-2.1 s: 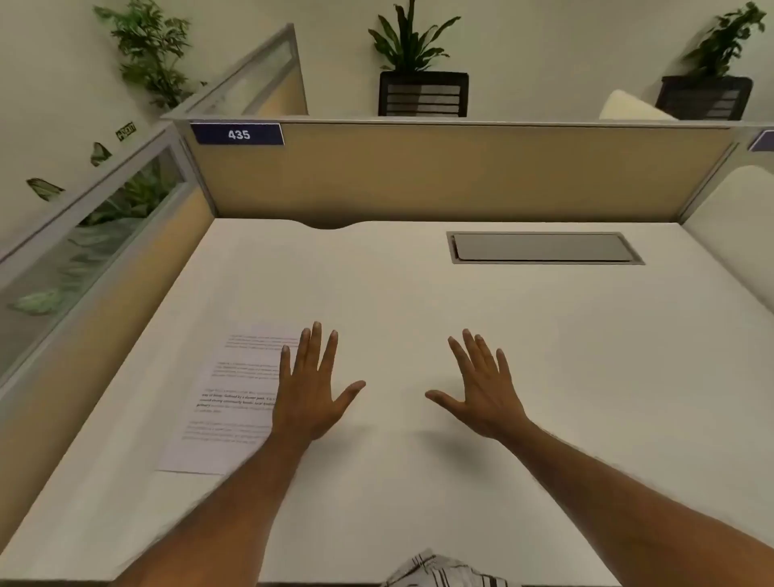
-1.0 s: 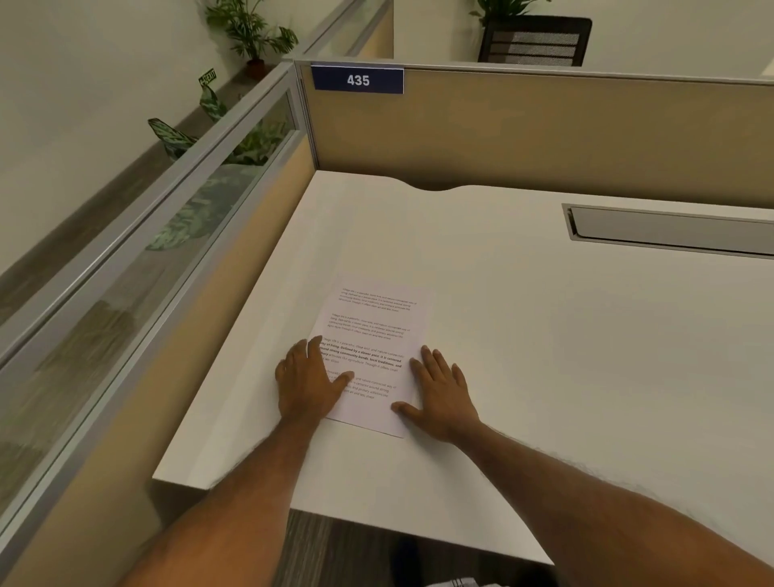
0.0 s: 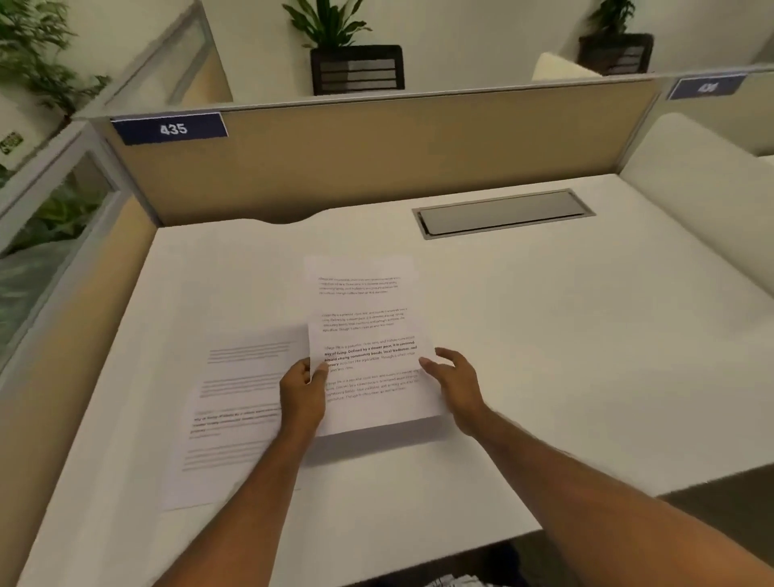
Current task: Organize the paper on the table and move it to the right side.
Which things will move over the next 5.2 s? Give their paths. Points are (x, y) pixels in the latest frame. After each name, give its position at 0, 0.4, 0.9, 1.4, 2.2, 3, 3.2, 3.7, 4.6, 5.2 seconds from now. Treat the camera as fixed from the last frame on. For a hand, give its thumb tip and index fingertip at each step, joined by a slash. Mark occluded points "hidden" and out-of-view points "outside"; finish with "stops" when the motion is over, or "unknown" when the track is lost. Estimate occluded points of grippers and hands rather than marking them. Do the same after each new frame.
printed sheet of paper: (369, 343) (498, 333) (628, 348) (655, 339) (666, 331) stops
printed sheet of paper: (239, 414) (239, 414) (239, 414) (239, 414) (239, 414) (239, 414) (239, 414) (252, 412) (318, 351) (496, 347)
left hand: (324, 365)/(327, 363) (466, 347)/(466, 344) (642, 382)/(607, 340) (690, 381)/(648, 337) (573, 361)/(528, 318) (296, 411)/(258, 375) (249, 415)/(192, 406) (219, 425)/(176, 409) (269, 373)/(266, 371) (448, 372)/(428, 347)
right hand: (421, 359)/(432, 351) (569, 367)/(567, 359) (720, 369)/(714, 365) (742, 371)/(759, 345) (611, 354)/(619, 311) (350, 408)/(362, 361) (298, 434)/(308, 385) (295, 439)/(298, 389) (356, 364)/(385, 348) (550, 369)/(557, 362)

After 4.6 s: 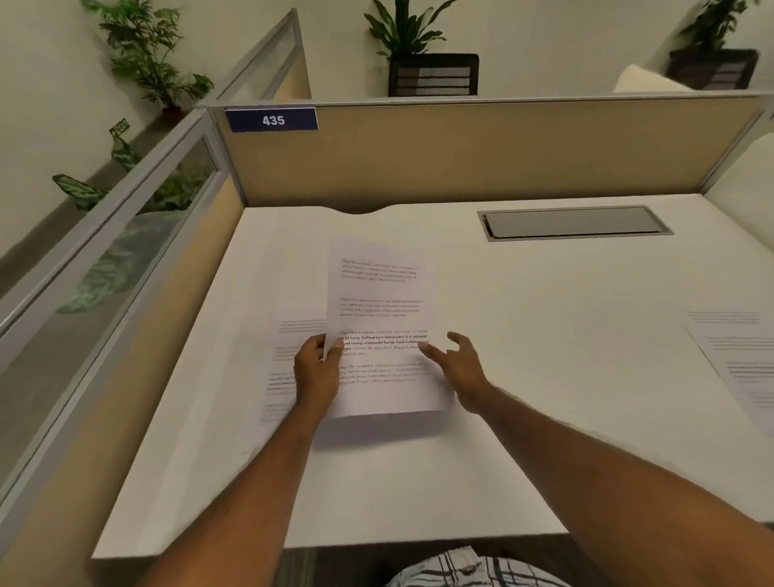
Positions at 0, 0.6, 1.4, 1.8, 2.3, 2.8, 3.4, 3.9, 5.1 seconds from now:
printed sheet of paper: (382, 329) (555, 349) (609, 372) (608, 369) (617, 366) stops
printed sheet of paper: (290, 375) (290, 375) (290, 375) (290, 375) (290, 375) (290, 375) (290, 375) (318, 371) (455, 374)
left hand: (339, 341)/(336, 339) (506, 366)/(487, 340) (582, 379)/(569, 367) (597, 405)/(569, 363) (512, 388)/(476, 338) (367, 401)/(331, 359) (287, 395)/(249, 386) (264, 389)/(262, 380) (444, 414)/(423, 371)
right hand: (419, 345)/(444, 336) (612, 378)/(620, 372) (662, 409)/(666, 379) (663, 405)/(670, 376) (552, 401)/(559, 345) (405, 413)/(404, 356) (358, 426)/(358, 378) (357, 427)/(363, 368) (490, 390)/(509, 356)

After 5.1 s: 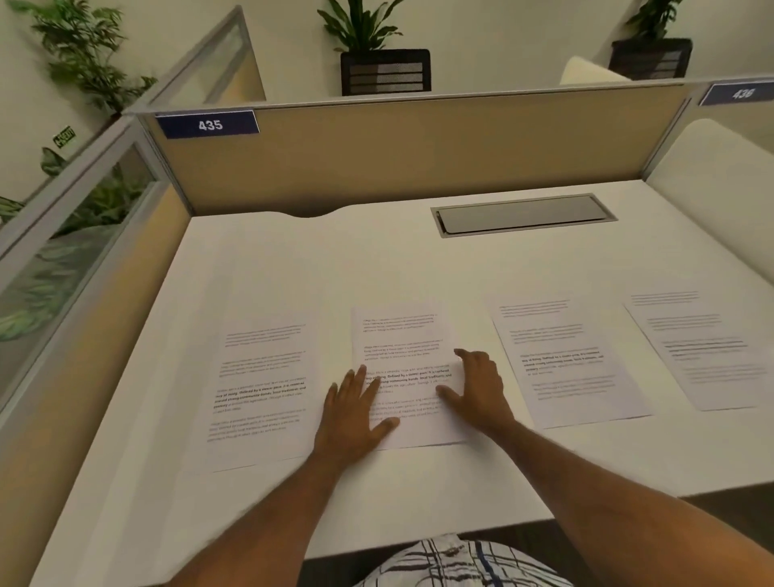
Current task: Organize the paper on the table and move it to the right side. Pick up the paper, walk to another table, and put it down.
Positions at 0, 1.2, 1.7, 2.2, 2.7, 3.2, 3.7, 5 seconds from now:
printed sheet of paper: (698, 343) (698, 343) (698, 343) (698, 343) (698, 343) (708, 342) (707, 343) outside
left hand: (395, 416)/(375, 374) (509, 392)/(475, 348) (638, 373)/(598, 330) (680, 359)/(649, 320) (689, 359)/(643, 328) (689, 340)/(652, 332) (678, 337)/(656, 330) outside
right hand: (440, 388)/(458, 352) (558, 392)/(563, 354) (694, 385)/(686, 347) (736, 363)/(738, 331) (747, 362)/(742, 332) (760, 360)/(747, 330) (760, 360)/(744, 331) outside

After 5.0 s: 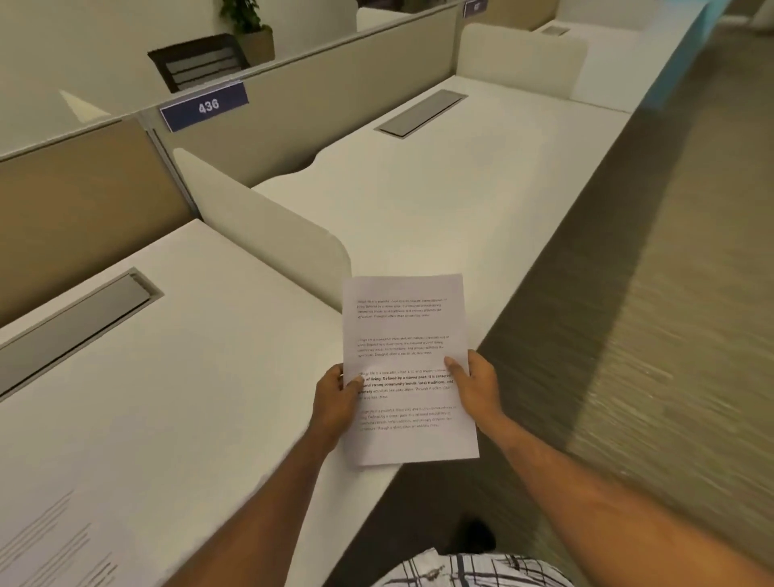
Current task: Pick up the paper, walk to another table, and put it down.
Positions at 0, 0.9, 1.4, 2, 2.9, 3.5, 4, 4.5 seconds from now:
printed sheet of paper: (406, 367) (575, 259) (657, 190) (751, 132) (752, 69) (754, 40) (747, 32) (740, 21)
left hand: (359, 378)/(359, 367) (532, 258)/(533, 253) (620, 185)/(617, 185) (705, 140)/(702, 140) (713, 82)/(713, 81) (731, 41)/(729, 41) (726, 25)/(726, 28) (721, 15)/(722, 18)
right hand: (449, 361)/(447, 361) (616, 267)/(616, 272) (690, 211)/(689, 210) outside/(773, 155) (765, 83)/(765, 85) (767, 54)/(766, 54) (758, 43)/(759, 40) (753, 29)/(752, 29)

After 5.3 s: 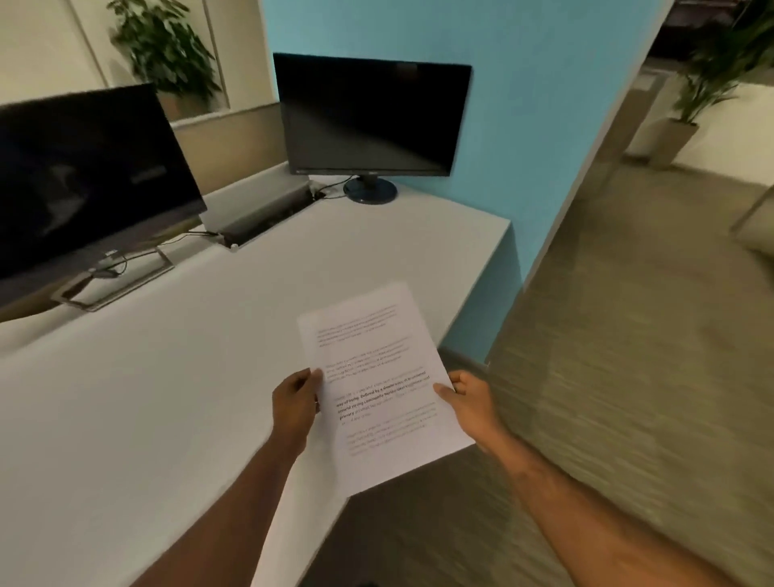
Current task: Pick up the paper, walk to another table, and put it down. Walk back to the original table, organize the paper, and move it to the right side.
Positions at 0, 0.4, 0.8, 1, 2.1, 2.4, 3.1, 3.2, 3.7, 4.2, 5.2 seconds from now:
printed sheet of paper: (379, 382) (332, 329) (314, 303) (314, 304) (315, 302) (316, 292) hidden hidden hidden hidden hidden
left hand: (320, 374)/(328, 382) (277, 334)/(284, 345) (266, 324)/(252, 326) (307, 333)/(271, 327) (322, 345)/(269, 341) (310, 407)/(242, 421) outside outside unknown
right hand: (438, 387)/(439, 386) (376, 318)/(376, 314) (346, 290)/(345, 289) (342, 292)/(343, 291) (341, 313)/(329, 290) (315, 360)/(281, 336) outside outside unknown

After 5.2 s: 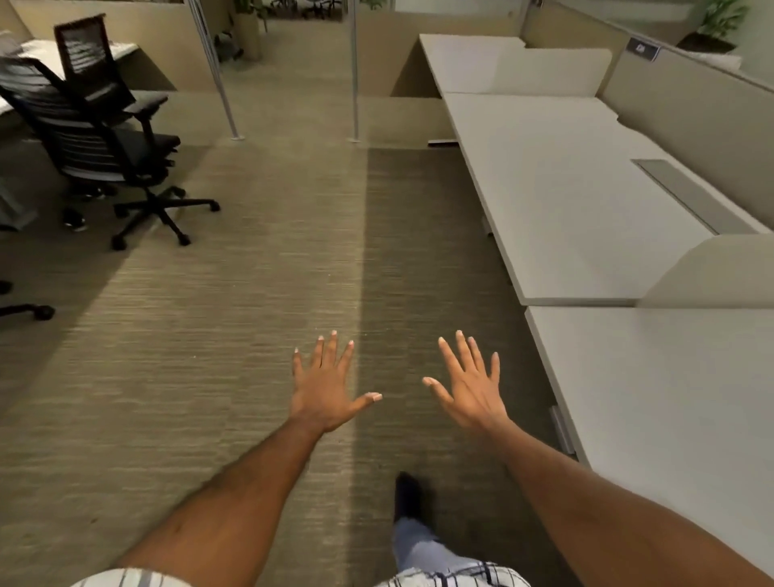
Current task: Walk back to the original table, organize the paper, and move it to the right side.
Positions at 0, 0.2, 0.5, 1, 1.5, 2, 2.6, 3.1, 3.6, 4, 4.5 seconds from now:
left hand: (380, 391)/(347, 340) (380, 311)/(351, 273) (375, 223)/(349, 198) (375, 151)/(359, 140) (391, 115)/(378, 105) (399, 87)/(388, 78) (410, 65)/(406, 58) (429, 52)/(428, 46) (451, 51)/(459, 49) (458, 57)/(466, 54) (464, 60)/(467, 63)
right hand: (428, 375)/(444, 338) (421, 301)/(434, 274) (414, 221)/(425, 204) (411, 152)/(423, 142) (417, 117)/(426, 110) (417, 86)/(425, 82) (428, 68)/(437, 65) (447, 60)/(458, 61) (462, 60)/(475, 61) (463, 60)/(476, 60) (462, 66)/(474, 68)

